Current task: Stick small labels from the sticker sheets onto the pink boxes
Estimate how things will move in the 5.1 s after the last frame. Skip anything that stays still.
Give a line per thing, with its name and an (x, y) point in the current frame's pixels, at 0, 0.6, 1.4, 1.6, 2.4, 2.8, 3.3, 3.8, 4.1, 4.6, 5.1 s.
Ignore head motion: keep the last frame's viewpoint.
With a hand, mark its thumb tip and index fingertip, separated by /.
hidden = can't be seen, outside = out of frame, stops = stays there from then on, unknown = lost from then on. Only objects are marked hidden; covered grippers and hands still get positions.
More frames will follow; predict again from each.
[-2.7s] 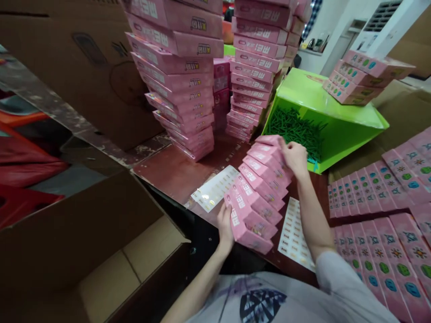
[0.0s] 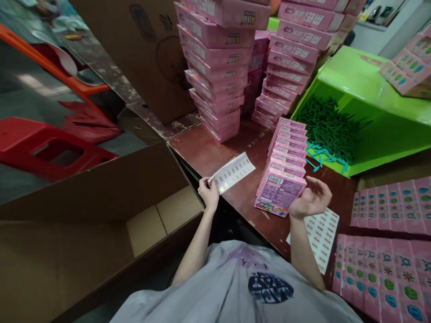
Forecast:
narrow white sticker sheet: (232, 172) (230, 204) (272, 230) (275, 231) (272, 238) (266, 232) (261, 227) (254, 218) (266, 240) (243, 214) (245, 217)
left hand: (214, 179)/(211, 178) (195, 200)/(202, 196) (250, 198)/(249, 198) (257, 201)/(259, 202) (264, 203)/(263, 211) (257, 197)/(254, 207) (250, 196)/(249, 205) (253, 197)/(253, 205) (255, 211)/(257, 195) (233, 194)/(228, 196) (231, 208)/(224, 204)
right hand: (307, 187)/(314, 180) (202, 199)/(197, 197) (288, 178)/(292, 168) (269, 196)/(270, 181) (266, 204)/(266, 205) (280, 189)/(280, 192) (288, 167)/(288, 159) (251, 227)/(258, 206) (261, 214)/(256, 213) (260, 224)/(262, 223) (273, 219)/(273, 213)

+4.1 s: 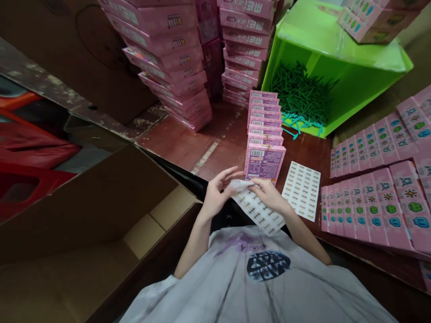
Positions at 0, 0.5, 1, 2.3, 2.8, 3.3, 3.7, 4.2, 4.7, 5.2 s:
narrow white sticker sheet: (257, 207) (232, 192) (235, 194) (234, 181) (236, 179) (234, 172) (231, 172) (231, 167) (235, 166) (235, 161)
left hand: (238, 182)/(239, 170) (216, 174)/(212, 178) (218, 188)/(210, 187) (215, 174)/(208, 175) (216, 171)/(210, 172) (213, 165)/(207, 167) (210, 164)/(203, 166) (211, 161)/(205, 163) (216, 158)/(210, 161) (216, 153)/(209, 156)
right hand: (248, 186)/(243, 187) (249, 195)/(251, 194) (259, 187)/(259, 183) (270, 164)/(270, 168) (266, 127)/(267, 124) (260, 160)/(260, 161) (258, 160)/(258, 159) (257, 153)/(258, 157) (268, 117)/(269, 116) (259, 129)/(257, 128)

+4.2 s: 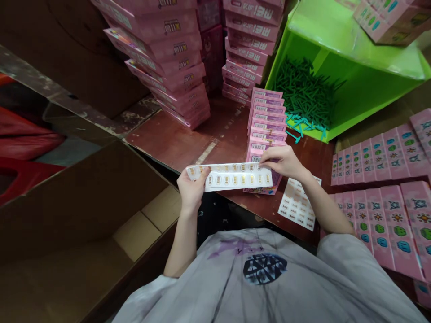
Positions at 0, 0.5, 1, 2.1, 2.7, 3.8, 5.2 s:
narrow white sticker sheet: (230, 177) (234, 174) (235, 170) (230, 164) (232, 162) (240, 162) (237, 167)
left hand: (208, 168)/(202, 170) (214, 165)/(207, 167) (214, 160)/(206, 163) (208, 158)/(201, 161) (212, 155)/(206, 158) (219, 153)/(212, 157) (215, 159)/(208, 162)
right hand: (260, 163)/(261, 167) (272, 121)/(274, 120) (263, 136)/(261, 134) (266, 112)/(266, 99) (255, 124)/(256, 127) (242, 150)/(245, 153) (232, 158)/(230, 158)

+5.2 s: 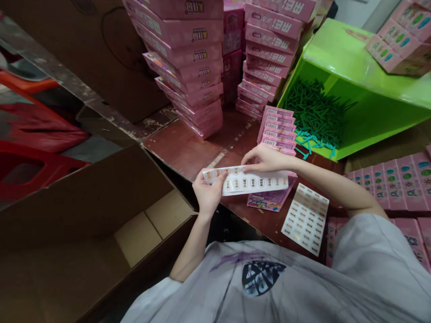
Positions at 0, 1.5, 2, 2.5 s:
narrow white sticker sheet: (245, 181) (226, 164) (234, 157) (234, 157)
single pink box: (271, 193) (271, 193) (271, 193) (295, 224)
left hand: (226, 172)/(218, 174) (212, 167)/(209, 168) (260, 206)/(239, 181) (280, 219)/(268, 203)
right hand: (242, 172)/(240, 173) (280, 103)/(288, 100) (293, 105)/(288, 118) unknown

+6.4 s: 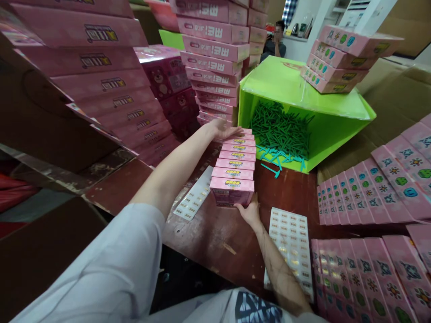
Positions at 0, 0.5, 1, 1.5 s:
left hand: (228, 121)/(240, 129) (234, 123)/(245, 133) (243, 147)/(251, 157) (233, 226)/(234, 218)

